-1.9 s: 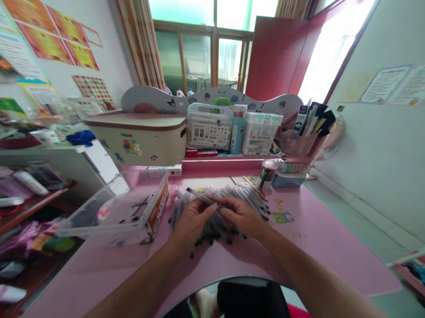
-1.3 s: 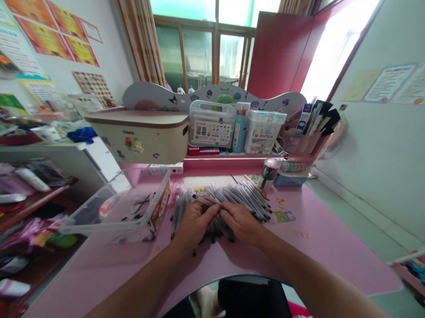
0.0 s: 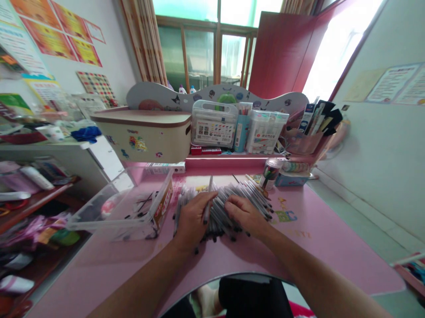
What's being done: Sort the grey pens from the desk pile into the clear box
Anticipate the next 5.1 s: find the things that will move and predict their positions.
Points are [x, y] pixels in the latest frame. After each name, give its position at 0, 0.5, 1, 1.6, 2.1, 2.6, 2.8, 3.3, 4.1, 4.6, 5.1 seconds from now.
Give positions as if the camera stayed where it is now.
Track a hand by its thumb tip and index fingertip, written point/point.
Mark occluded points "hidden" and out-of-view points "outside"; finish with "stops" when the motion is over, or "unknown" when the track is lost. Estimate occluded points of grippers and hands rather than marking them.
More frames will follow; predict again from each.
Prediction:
grey pen: [209, 196] [216, 186] [204, 194] [204, 199] [204, 198] [203, 199] [203, 200] [203, 199] [196, 191] [203, 210] [214, 230]
thin black pen refill: hidden hidden hidden hidden hidden hidden hidden hidden [226, 190] [215, 203] [218, 224]
left hand: [213, 205]/[219, 194] [210, 200]/[203, 180] [211, 196]/[209, 194] [211, 196]/[210, 198] [209, 196]/[209, 198] [209, 196]/[209, 198] [210, 197]/[211, 199] [209, 196]/[209, 198] [184, 184]/[189, 184] [205, 193]/[207, 197] [214, 203]/[224, 201]
right hand: [224, 204]/[227, 211] [223, 204]/[226, 211] [227, 196]/[229, 213] [227, 199]/[229, 207] [228, 199]/[231, 209] [226, 202]/[228, 202] [228, 197]/[229, 209] [226, 200]/[229, 210] [243, 188]/[251, 196] [224, 203]/[225, 206] [256, 180]/[238, 189]

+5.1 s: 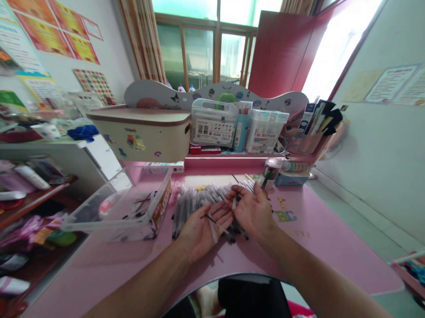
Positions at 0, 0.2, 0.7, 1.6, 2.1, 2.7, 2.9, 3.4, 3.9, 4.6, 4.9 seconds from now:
grey pen: [213, 231] [214, 232] [213, 233] [135, 171] hidden hidden hidden hidden hidden hidden hidden
grey pen: hidden hidden hidden hidden hidden hidden hidden [218, 198] [214, 207] [213, 203] [213, 203]
left hand: [213, 203]/[224, 201] [213, 203]/[222, 202] [214, 205]/[221, 202] [143, 180]/[144, 182] [145, 190]/[147, 182] [227, 223]/[237, 219] [234, 227]/[242, 225] [222, 199]/[220, 195] [220, 206]/[222, 195] [222, 204]/[221, 207] [221, 203]/[219, 209]
right hand: [256, 180]/[238, 189] [256, 182]/[231, 191] [257, 184]/[224, 189] [265, 183]/[260, 185] [264, 191]/[261, 193] [263, 197]/[262, 198] [260, 191]/[261, 193] [222, 218]/[226, 211] [233, 191]/[235, 199] [221, 209]/[218, 217] [220, 210]/[221, 219]

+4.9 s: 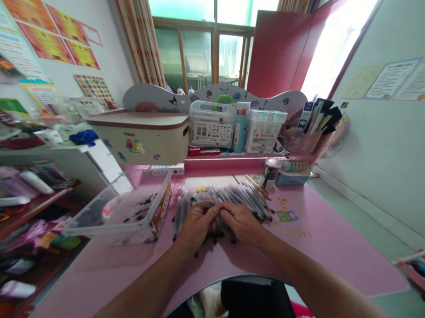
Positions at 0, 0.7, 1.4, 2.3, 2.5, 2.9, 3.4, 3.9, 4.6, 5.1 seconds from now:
grey pen: [212, 205] [211, 206] [206, 203] [211, 201] [211, 204] [209, 202] [209, 201] [208, 201] [203, 199] [196, 196]
left hand: [221, 205]/[219, 210] [223, 209]/[221, 214] [217, 202]/[215, 208] [217, 210]/[220, 200] [217, 204]/[220, 200] [211, 197]/[215, 198] [210, 197]/[214, 198] [210, 197]/[214, 198] [207, 195]/[211, 196] [197, 191]/[205, 194]
right hand: [220, 211]/[221, 221] [218, 214]/[217, 225] [219, 220]/[214, 214] [233, 191]/[239, 206] [232, 192]/[238, 206] [230, 197]/[236, 210] [230, 200]/[231, 201] [231, 197]/[234, 208] [229, 202]/[234, 201] [231, 201]/[237, 204]

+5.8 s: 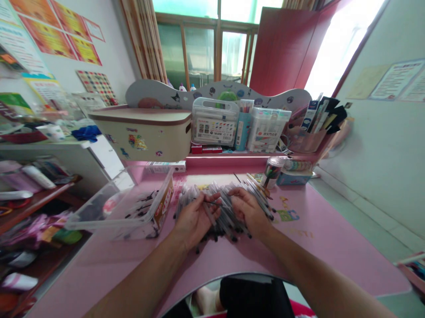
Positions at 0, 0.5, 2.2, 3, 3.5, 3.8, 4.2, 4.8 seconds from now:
grey pen: [209, 213] [215, 225] hidden hidden hidden hidden hidden hidden
grey pen: hidden hidden hidden [217, 193] [213, 202] [212, 203] [212, 203] [209, 202]
thin black pen refill: [218, 204] [214, 235] hidden hidden hidden hidden hidden hidden
left hand: [205, 194]/[208, 200] [217, 205]/[225, 202] unknown
right hand: [232, 199]/[231, 197] [236, 203]/[236, 192] [239, 205]/[242, 208] [233, 202]/[230, 190] [227, 211]/[225, 217] [224, 212]/[225, 223] [224, 212]/[222, 222] [222, 211]/[220, 222]

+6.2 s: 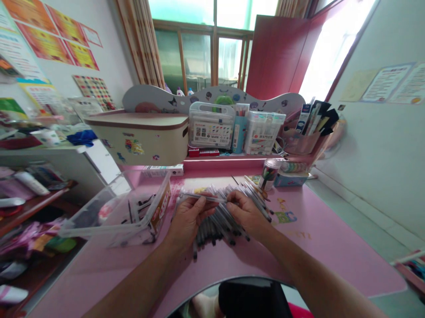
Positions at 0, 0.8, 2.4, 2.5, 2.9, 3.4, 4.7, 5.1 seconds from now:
grey pen: [203, 198] [204, 199] [192, 198] [198, 200] [205, 219] [213, 229] hidden hidden
thin black pen refill: hidden hidden [231, 178] [225, 184] [218, 216] [212, 237] [129, 199] [126, 213]
left hand: [207, 197]/[210, 196] [207, 197]/[209, 197] [193, 194]/[195, 192] [205, 198]/[205, 195] [206, 200]/[207, 203] [217, 213]/[222, 208] [143, 172]/[143, 166] [193, 190]/[198, 177]
right hand: [225, 203]/[228, 204] [226, 202]/[227, 205] [246, 185]/[246, 193] [239, 189]/[239, 197] [236, 199]/[231, 196] [245, 185]/[226, 198] [235, 216]/[239, 218] [238, 216]/[239, 217]

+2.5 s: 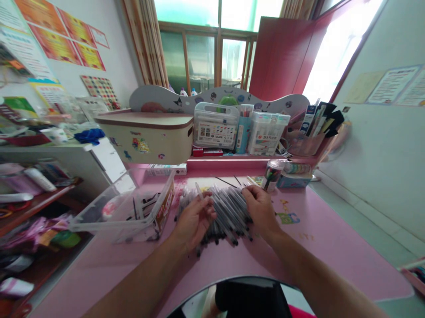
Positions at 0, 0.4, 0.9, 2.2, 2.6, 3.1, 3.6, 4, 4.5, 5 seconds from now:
grey pen: [202, 199] [208, 218] [216, 228] hidden hidden hidden hidden hidden hidden hidden
grey pen: hidden hidden hidden hidden hidden [226, 193] [218, 200] [218, 202] [215, 203] [214, 227]
thin black pen refill: [229, 184] [222, 215] [215, 236] [135, 196] [134, 209] hidden hidden hidden hidden hidden
left hand: [208, 197]/[209, 194] [209, 199]/[211, 202] [221, 212]/[226, 207] [148, 170]/[149, 164] [198, 189]/[202, 176] [233, 200]/[237, 201] [226, 199]/[225, 202] [225, 200]/[224, 203] [219, 195]/[220, 204] [229, 210]/[235, 220]
right hand: [243, 189]/[242, 197] [239, 199]/[234, 195] [249, 185]/[230, 197] [238, 216]/[242, 218] [241, 216]/[241, 217] [239, 198]/[235, 192] [230, 209]/[227, 216] [226, 209]/[226, 218] [234, 197]/[227, 195] [231, 198]/[236, 217]

